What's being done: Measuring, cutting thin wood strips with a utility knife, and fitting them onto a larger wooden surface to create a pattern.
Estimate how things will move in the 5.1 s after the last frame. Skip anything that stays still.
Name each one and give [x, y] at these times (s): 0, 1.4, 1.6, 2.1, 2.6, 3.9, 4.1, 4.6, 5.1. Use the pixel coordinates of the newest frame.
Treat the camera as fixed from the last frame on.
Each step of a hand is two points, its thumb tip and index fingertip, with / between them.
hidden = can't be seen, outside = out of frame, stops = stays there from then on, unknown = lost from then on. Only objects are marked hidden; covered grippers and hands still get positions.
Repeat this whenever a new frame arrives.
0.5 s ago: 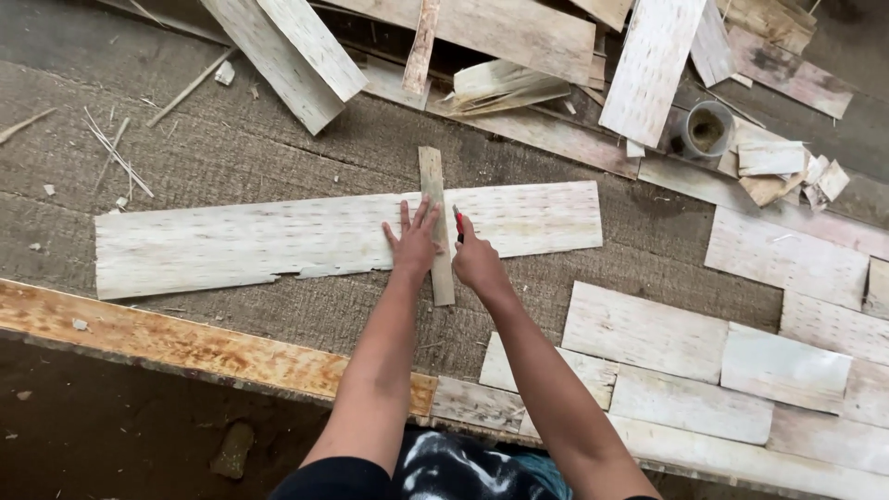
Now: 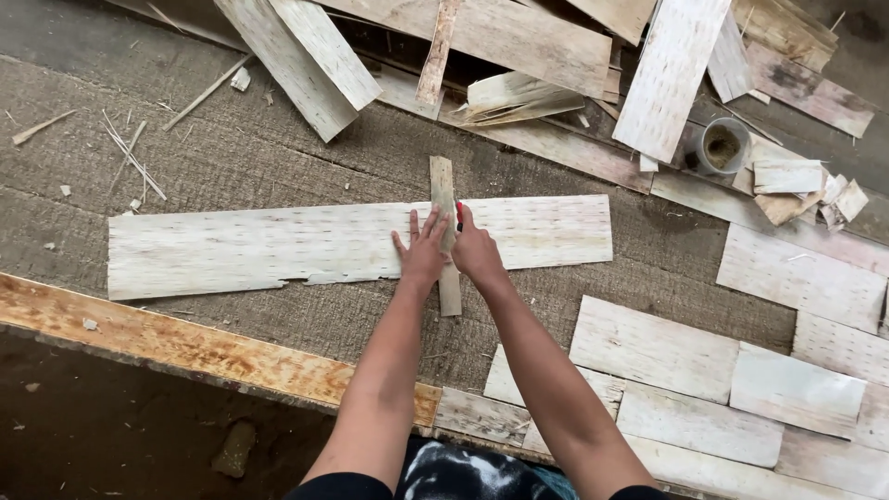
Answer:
red utility knife: [460, 215] [473, 237] [462, 217] [457, 231] [487, 301] [602, 228] [581, 295] [620, 314] [632, 323]
narrow wooden straightedge: [446, 236] [445, 235] [446, 236] [446, 235] [446, 233] [569, 122] stops
long pale veneer strip with chipped edge: [333, 244] [329, 244] [331, 243] [328, 245] [332, 240] [335, 250] [350, 251] [393, 273] [409, 268]
left hand: [448, 261]/[448, 218] [449, 260]/[449, 217] [448, 261]/[448, 217] [450, 260]/[448, 216] [449, 258]/[446, 213] [445, 219]/[433, 213] [452, 215]/[436, 215] [489, 227]/[467, 237] [532, 208]/[508, 232]
right hand: [450, 233]/[454, 210] [470, 258]/[474, 232] [461, 236]/[465, 213] [449, 257]/[456, 231] [476, 318]/[478, 329] [589, 220]/[585, 223] [561, 288]/[559, 296] [603, 295]/[600, 302] [618, 296]/[615, 306]

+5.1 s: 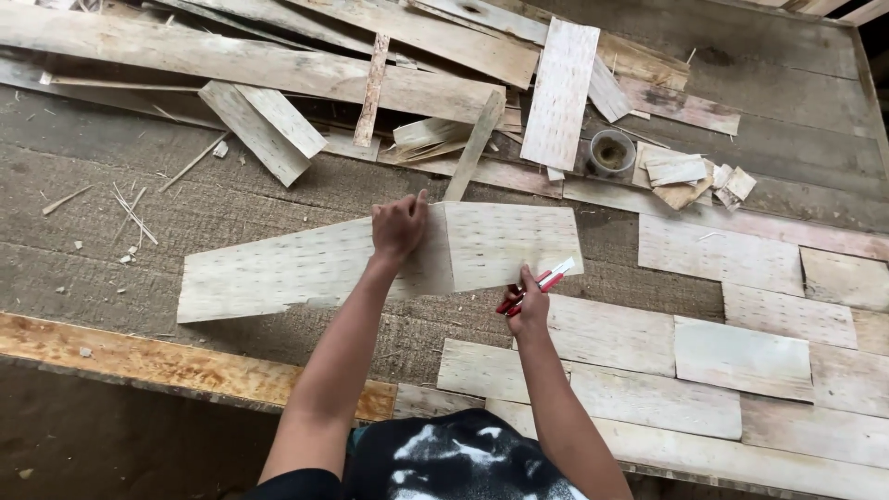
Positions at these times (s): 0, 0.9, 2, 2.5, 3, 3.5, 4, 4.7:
red utility knife: [539, 286] [562, 256] [525, 284] [528, 268] [519, 283] [537, 316] [597, 348] [709, 345]
long pale veneer strip with chipped edge: [347, 264] [349, 265] [300, 155] [311, 160] stops
short rectangular veneer piece: hidden hidden [493, 255] [459, 262] [447, 276] [455, 289] [492, 337] [605, 325]
left hand: [427, 194]/[418, 219] [444, 216]/[434, 213] [462, 159]/[458, 145] [436, 241]/[432, 230] [419, 260]/[414, 245] [431, 263]/[431, 259] [495, 303]/[505, 302] [540, 301]/[522, 285]
right hand: [522, 264]/[523, 275] [535, 241]/[536, 263] [504, 276]/[510, 286] [502, 251]/[507, 253] [489, 275]/[494, 270] [510, 299]/[515, 299] [571, 350]/[580, 344] [687, 337]/[691, 333]

